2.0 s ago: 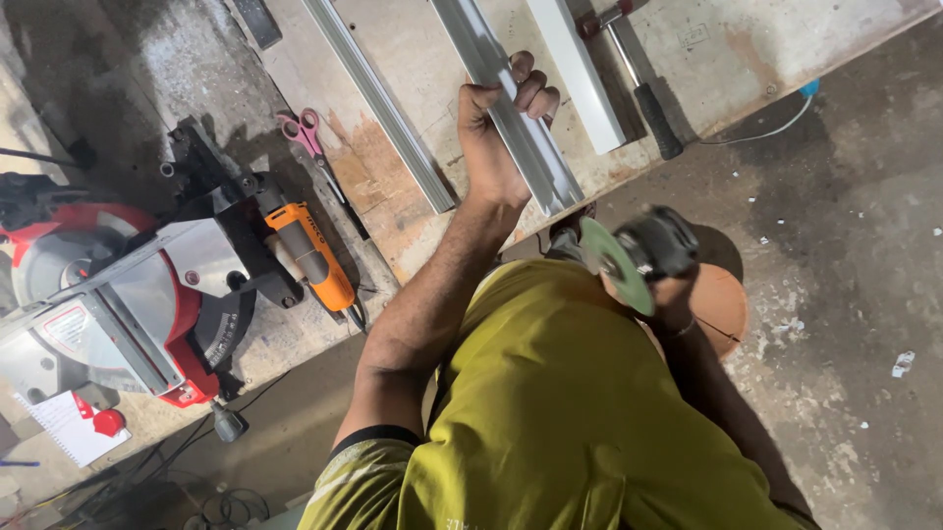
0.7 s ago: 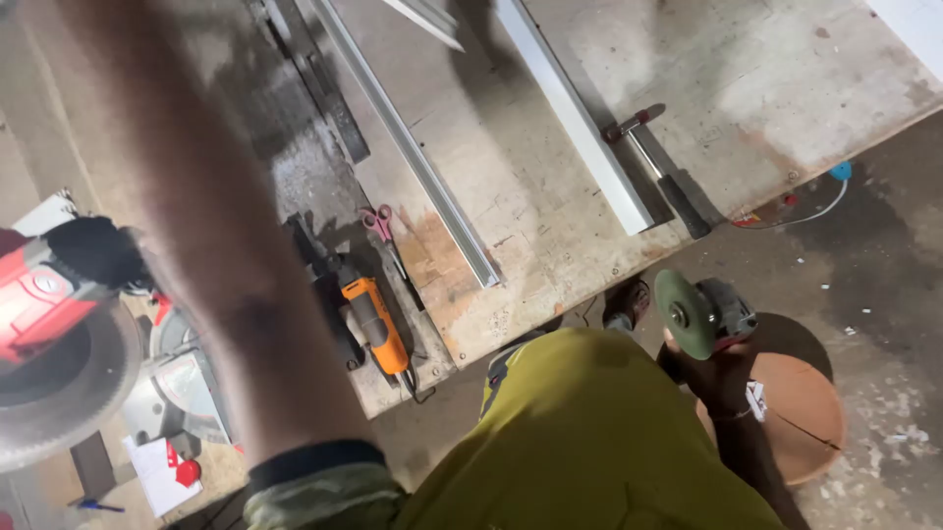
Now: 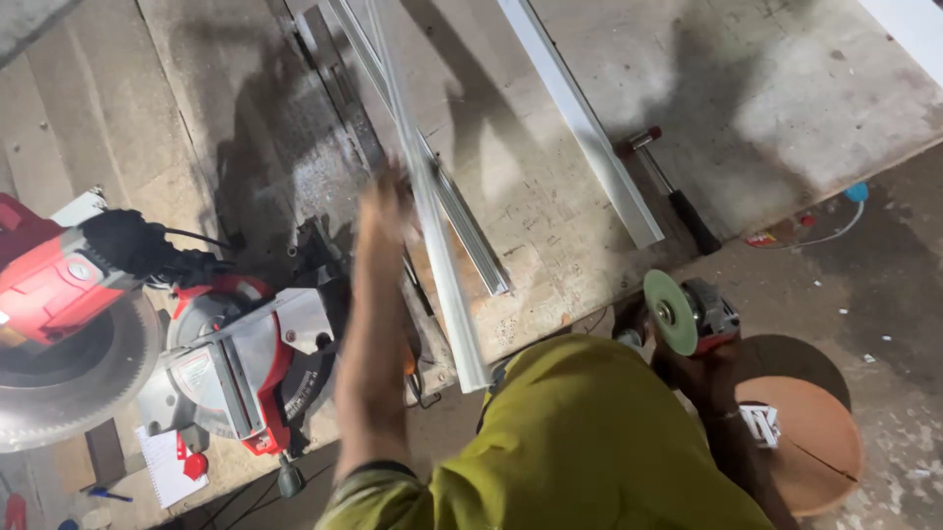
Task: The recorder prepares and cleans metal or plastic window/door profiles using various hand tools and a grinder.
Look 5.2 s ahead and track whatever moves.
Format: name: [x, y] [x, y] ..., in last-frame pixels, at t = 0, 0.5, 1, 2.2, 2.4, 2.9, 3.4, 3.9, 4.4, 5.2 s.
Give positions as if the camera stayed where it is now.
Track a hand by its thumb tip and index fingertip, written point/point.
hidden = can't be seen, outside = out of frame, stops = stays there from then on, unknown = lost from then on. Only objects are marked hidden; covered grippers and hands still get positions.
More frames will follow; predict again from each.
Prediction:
angle grinder with green disc: [690, 315] [700, 360] [660, 357] [657, 342] [672, 361] [646, 354] [645, 352] [691, 371] [701, 363] [723, 357]
white ribbed window profile: [420, 184] [475, 251] [492, 253] [497, 249] [500, 250] [511, 247] [526, 243] [526, 239] [517, 236] [486, 210]
left hand: [399, 156]/[384, 150] [481, 226]/[512, 221] [517, 192]/[551, 198] [529, 198]/[559, 220] [529, 199]/[558, 213] [528, 197]/[556, 187] [539, 195]/[573, 194] [535, 195]/[558, 191] [534, 205]/[557, 208] [518, 225]/[552, 215]
right hand: [683, 342]/[683, 305] [653, 377]/[671, 348] [626, 367]/[642, 337] [625, 362]/[651, 321] [624, 361]/[646, 333] [616, 358]/[628, 343] [626, 354]/[637, 341] [706, 358]/[719, 347] [693, 400]/[711, 384] [691, 374]/[703, 357]

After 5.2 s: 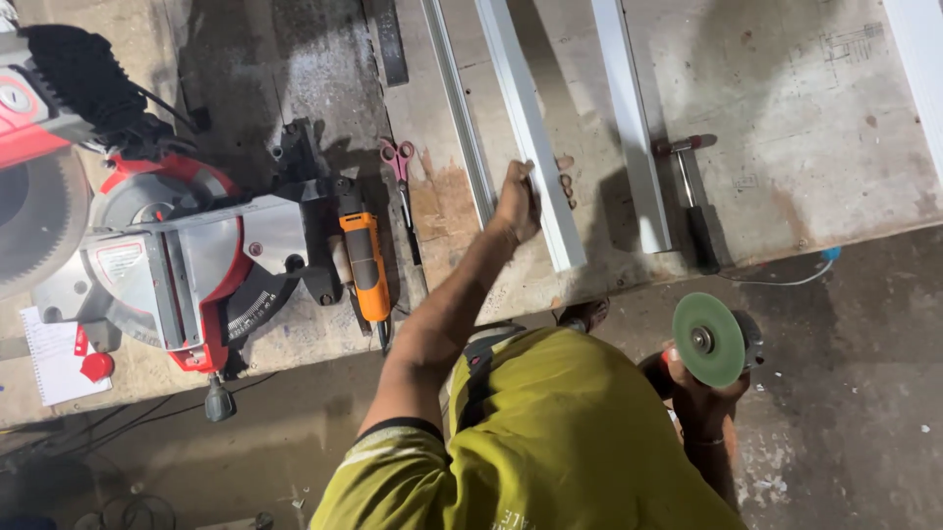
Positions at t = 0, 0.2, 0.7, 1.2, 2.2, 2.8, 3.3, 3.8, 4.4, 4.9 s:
angle grinder with green disc: [710, 342] [710, 341] [703, 332] [703, 330] [705, 322] [744, 349] [749, 347] [697, 311] [683, 303] [682, 304]
white ribbed window profile: [530, 132] [509, 123] [473, 107] [462, 120] [456, 155] stops
white ribbed window profile: [631, 125] [631, 125] [631, 125] [631, 125] [631, 125] [649, 157] [669, 148] [610, 166] [626, 170] [648, 168]
left hand: [532, 164]/[568, 165] [534, 150]/[533, 151] [515, 161]/[497, 166] [476, 171]/[460, 160] [479, 175]/[444, 142] [639, 180]/[588, 153] [583, 140]/[606, 148] [600, 104]/[616, 110] [618, 110]/[616, 118] [620, 121]/[622, 126]
right hand: [675, 351]/[690, 337] [673, 343]/[682, 333] [670, 341]/[673, 333] [669, 338]/[671, 332] [669, 336]/[676, 336] [707, 356]/[713, 347] [712, 350]/[722, 341] [656, 317]/[686, 292] [648, 315]/[684, 277] [651, 314]/[686, 280]

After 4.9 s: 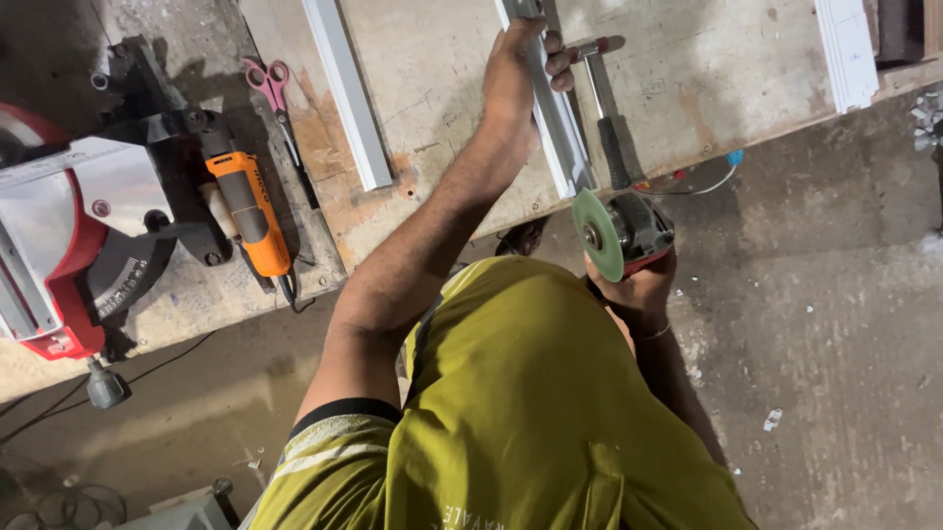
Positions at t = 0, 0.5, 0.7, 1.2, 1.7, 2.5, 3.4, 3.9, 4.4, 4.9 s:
angle grinder with green disc: [622, 236] [620, 232] [629, 254] [626, 244] [624, 243] [633, 253] [666, 244] [668, 239] [637, 226] [637, 226]
white ribbed window profile: [551, 100] [609, 81] [619, 79] [595, 85] [607, 83] [818, 12] outside hidden hidden hidden
left hand: [538, 27]/[542, 34] [536, 36]/[546, 32] [530, 37]/[546, 26] [535, 36]/[536, 40] [533, 40]/[536, 41] [524, 45]/[531, 39] [495, 9]/[476, 13] unknown
right hand: [590, 250]/[624, 209] [587, 249]/[618, 209] [593, 255]/[617, 223] [593, 259]/[625, 220] [591, 261]/[621, 222] [599, 254]/[629, 223] [629, 254]/[664, 224] [632, 252]/[657, 231] [649, 233]/[640, 205] [607, 252]/[626, 219]

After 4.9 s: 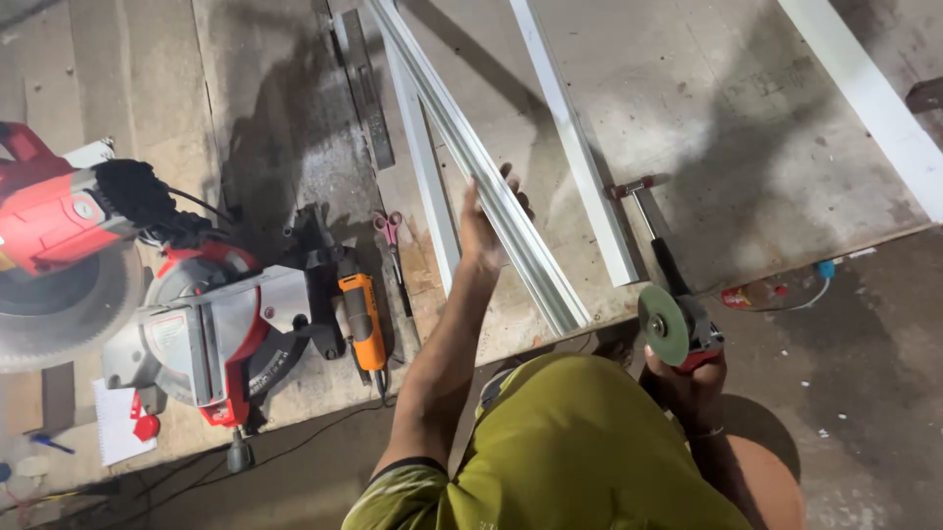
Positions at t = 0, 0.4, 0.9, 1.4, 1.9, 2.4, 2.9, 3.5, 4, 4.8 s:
angle grinder with green disc: [679, 328] [680, 349] [651, 366] [646, 351] [642, 346] [637, 345] [643, 355] [656, 362] [636, 355] [647, 377]
white ribbed window profile: [474, 165] [475, 214] [509, 220] [507, 221] [512, 221] [514, 218] [525, 214] [531, 213] [530, 216] [525, 224]
left hand: [474, 179]/[500, 169] [480, 153]/[490, 159] [556, 175]/[553, 185] [561, 178]/[565, 184] [563, 182]/[568, 187] [565, 183]/[571, 189] [564, 180]/[574, 185] [570, 180]/[573, 188] [567, 188]/[570, 198] [551, 198]/[560, 197]
right hand: [653, 352]/[668, 321] [650, 367]/[667, 346] [623, 375]/[644, 343] [616, 365]/[634, 335] [614, 362]/[634, 330] [606, 347]/[619, 326] [624, 348]/[639, 331] [671, 368]/[684, 356] [630, 363]/[643, 351] [621, 393]/[637, 380]

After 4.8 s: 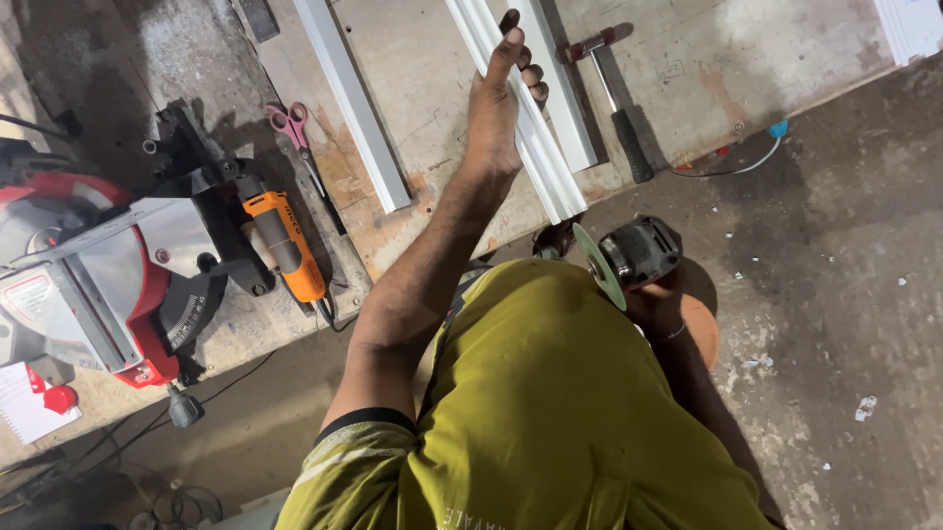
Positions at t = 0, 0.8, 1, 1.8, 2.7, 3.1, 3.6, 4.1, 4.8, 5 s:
angle grinder with green disc: [626, 258] [628, 254] [647, 256] [670, 235] [674, 232] [692, 243] [688, 233] [663, 223] [673, 236] [668, 231]
white ribbed window profile: [520, 110] [531, 106] [498, 101] [435, 54] [387, 103] stops
white ribbed window profile: [557, 85] [557, 85] [557, 85] [557, 85] [557, 85] outside [485, 55] [465, 91] [445, 102] [431, 101]
left hand: [516, 41]/[524, 36] [532, 43]/[541, 55] [506, 47]/[513, 59] [473, 73]/[478, 77] [505, 91]/[482, 65] [591, 107]/[542, 74] [522, 205]/[506, 167] [524, 239]/[515, 208] [496, 212]/[456, 153] [463, 118]/[482, 120]
right hand: [598, 277]/[616, 262] [628, 269]/[637, 231] [643, 277]/[646, 238] [689, 264]/[677, 221] [698, 239]/[676, 221] [722, 266]/[692, 259] [665, 256]/[670, 242] [636, 249]/[656, 241] [635, 254]/[659, 243] [632, 253]/[648, 239]

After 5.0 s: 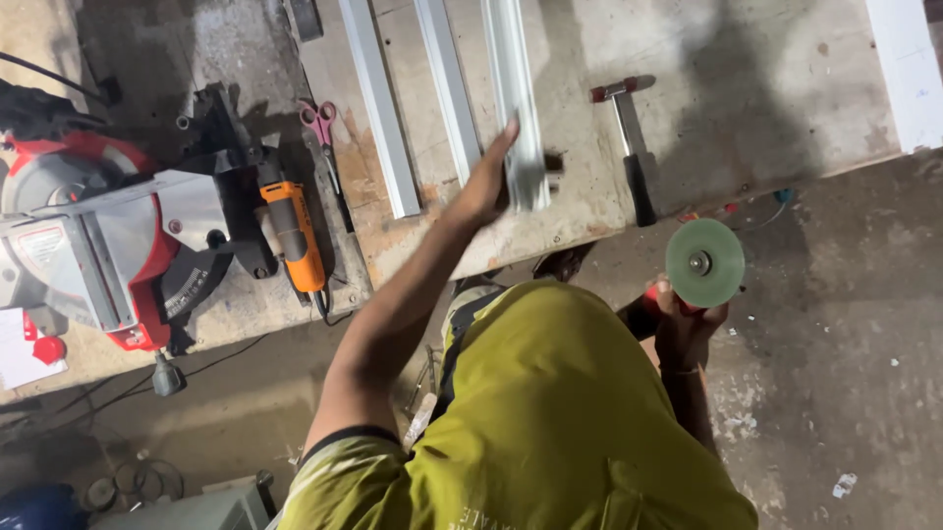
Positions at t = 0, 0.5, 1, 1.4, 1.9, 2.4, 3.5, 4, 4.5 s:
angle grinder with green disc: [703, 266] [668, 273] [669, 272] [661, 255] [655, 255] [650, 249] [651, 263] [645, 259] [683, 278]
white ribbed window profile: [516, 103] [580, 92] [509, 101] [510, 110] [521, 102] [552, 95] [735, 79] [786, 74] [778, 57]
left hand: [517, 131]/[533, 136] [595, 79]/[637, 90] [578, 58]/[590, 49] [598, 74]/[594, 72] [594, 74]/[582, 66] [592, 78]/[593, 78] [589, 82]/[591, 79] [580, 83]/[590, 79] [568, 85]/[575, 70]
right hand: [665, 283]/[682, 272] [629, 280]/[657, 255] [631, 278]/[669, 244] [625, 267]/[663, 230] [620, 263]/[656, 229] [614, 261]/[642, 225] [633, 269]/[649, 242] [618, 275]/[656, 235] [637, 278]/[671, 259]

